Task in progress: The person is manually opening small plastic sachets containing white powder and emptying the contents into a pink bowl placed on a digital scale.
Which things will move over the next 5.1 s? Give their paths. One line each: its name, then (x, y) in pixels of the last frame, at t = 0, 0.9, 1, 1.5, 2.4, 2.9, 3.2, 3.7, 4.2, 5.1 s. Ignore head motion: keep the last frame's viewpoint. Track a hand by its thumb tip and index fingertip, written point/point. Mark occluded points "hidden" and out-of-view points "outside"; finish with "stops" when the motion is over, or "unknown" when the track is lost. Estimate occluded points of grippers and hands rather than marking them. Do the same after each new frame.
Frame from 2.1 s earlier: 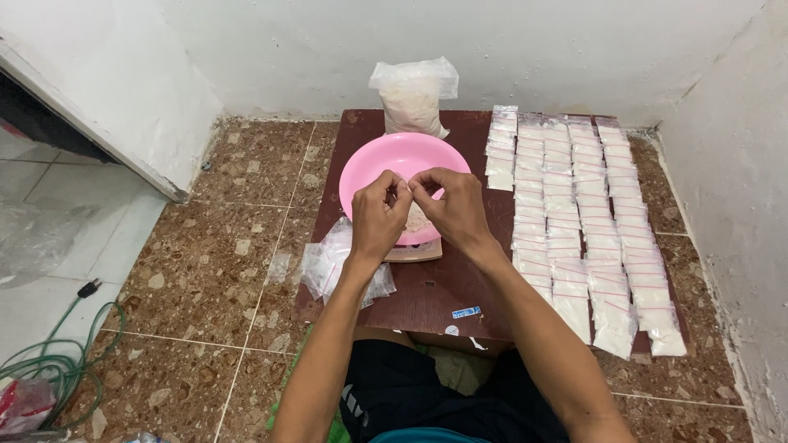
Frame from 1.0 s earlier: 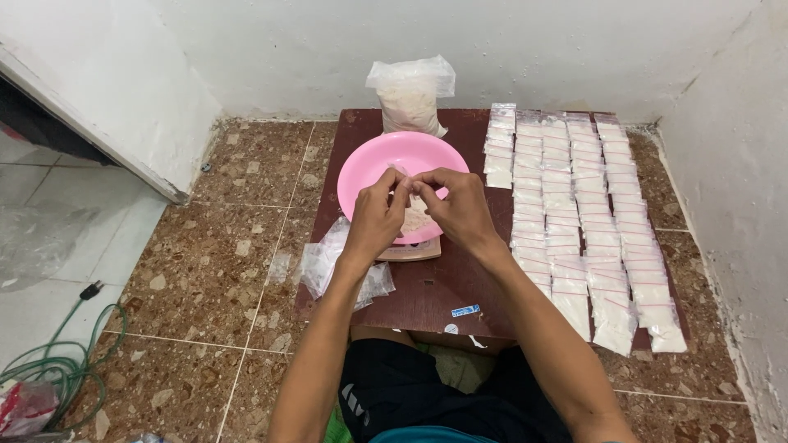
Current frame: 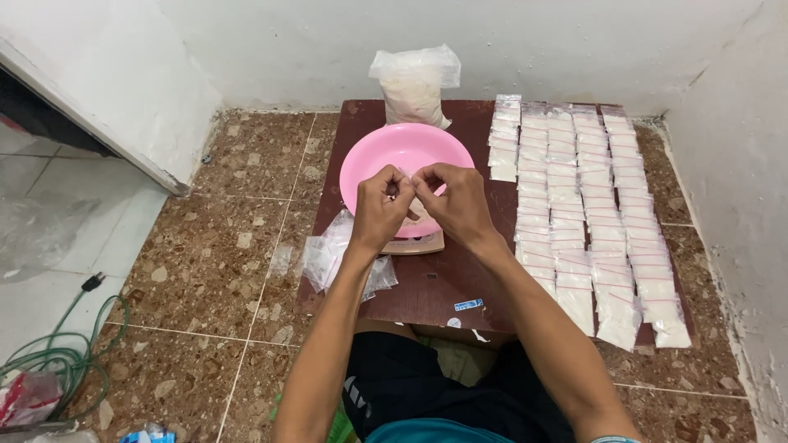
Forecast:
small clear zip sachet: (408, 185) (412, 178) (408, 169) (413, 180) (412, 185) (405, 185) stops
left hand: (411, 184)/(413, 192) (414, 183)/(409, 192) (417, 185)/(395, 156) (430, 186)/(412, 156) (437, 192)/(414, 158) (430, 187)/(412, 160) (431, 188)/(411, 158) (431, 194)/(413, 159) (423, 190)/(404, 162) (396, 173)/(393, 167)
right hand: (414, 179)/(414, 183) (428, 166)/(428, 170) (426, 164)/(427, 168) (426, 169)/(426, 169) (418, 174)/(414, 180) (415, 182)/(413, 191) (419, 179)/(417, 177) (415, 180)/(413, 187) (422, 162)/(420, 166) (419, 159)/(417, 166)

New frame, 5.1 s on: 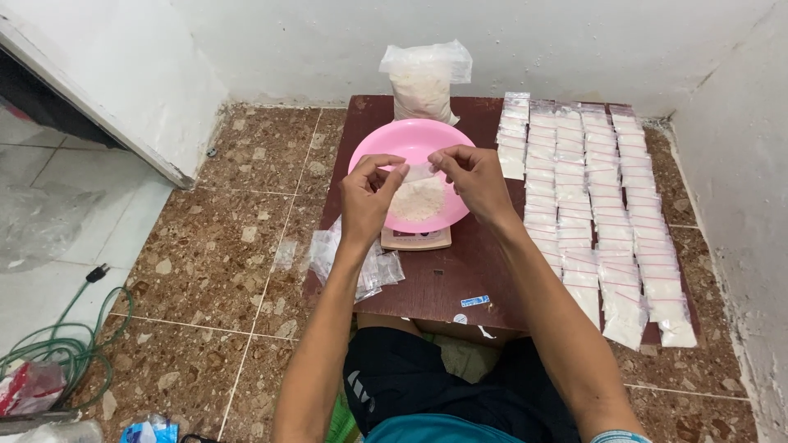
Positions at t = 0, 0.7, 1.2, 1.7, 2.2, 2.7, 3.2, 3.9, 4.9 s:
small clear zip sachet: (415, 174) (410, 166) (407, 160) (415, 158) (421, 156) (420, 159) (420, 159) (419, 161) (415, 152)
left hand: (407, 167)/(404, 161) (390, 152)/(390, 147) (375, 153)/(371, 136) (400, 158)/(396, 132) (405, 161)/(390, 136) (398, 160)/(386, 136) (412, 171)/(396, 139) (417, 176)/(414, 171) (424, 174)/(422, 175)
right hand: (431, 154)/(428, 161) (428, 165)/(426, 158) (432, 158)/(432, 153) (425, 171)/(425, 164) (434, 166)/(434, 163) (433, 169)/(435, 164) (431, 170)/(431, 165) (434, 166)/(434, 165) (431, 172)/(436, 172)

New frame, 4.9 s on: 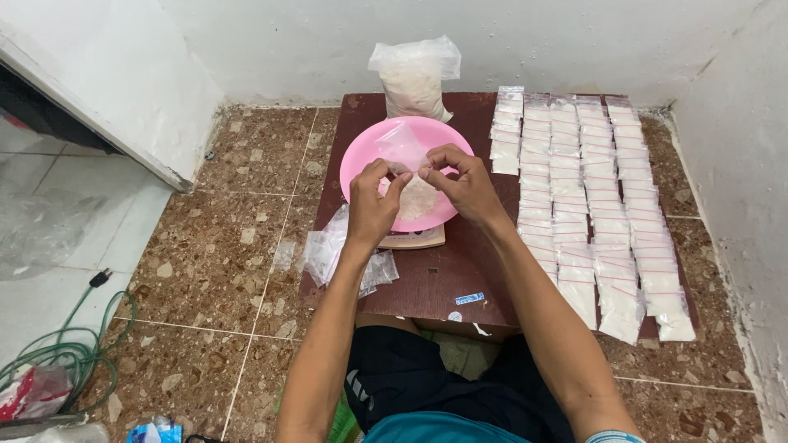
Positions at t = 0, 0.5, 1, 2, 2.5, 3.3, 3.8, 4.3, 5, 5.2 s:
small clear zip sachet: (403, 150) (408, 160) (311, 199) hidden hidden hidden hidden hidden hidden hidden
small clear zip sachet: (505, 164) (505, 164) (505, 164) (505, 164) (505, 164) (511, 154) (527, 125) (523, 133) (535, 139) (531, 141)
left hand: (412, 173)/(411, 173) (410, 175)/(408, 176) (310, 228)/(318, 233) (374, 264)/(376, 264) (511, 233)/(510, 235) (501, 173)/(495, 155) (500, 156)/(472, 146) (489, 158)/(493, 160) (513, 166)/(518, 168) (508, 168)/(519, 175)
right hand: (420, 170)/(425, 170) (421, 174)/(424, 173) (466, 151)/(461, 144) (517, 156)/(517, 143) (508, 155)/(510, 138) (508, 155)/(510, 150) (507, 136)/(511, 131) (520, 136)/(519, 122) (525, 128)/(519, 131) (528, 126)/(519, 139)

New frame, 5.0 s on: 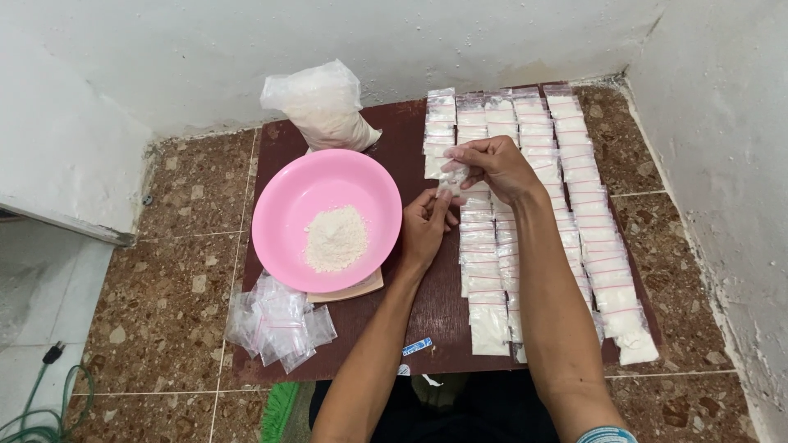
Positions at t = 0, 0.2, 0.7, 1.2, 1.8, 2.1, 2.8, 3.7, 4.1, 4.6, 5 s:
small clear zip sachet: (452, 180) (451, 179) (455, 170) (436, 166) (418, 169) (419, 179) (381, 196) (318, 224) (317, 224) (314, 234) (317, 237)
left hand: (449, 193)/(456, 192) (445, 194)/(458, 199) (449, 195)/(459, 201) (364, 273)/(381, 272) (247, 257)/(251, 258) (254, 254)/(258, 252) (242, 233)/(231, 224) (310, 207)/(314, 206) (302, 210)/(295, 204) (301, 218)/(310, 217) (302, 223)/(313, 220)
right hand: (452, 153)/(447, 155) (456, 147)/(450, 161) (464, 137)/(452, 150) (446, 134)/(434, 140) (434, 144)/(428, 151) (429, 153)/(425, 165) (373, 162)/(367, 177) (321, 208)/(318, 200) (326, 218)/(328, 216) (317, 225)/(322, 222) (317, 230)/(321, 225)

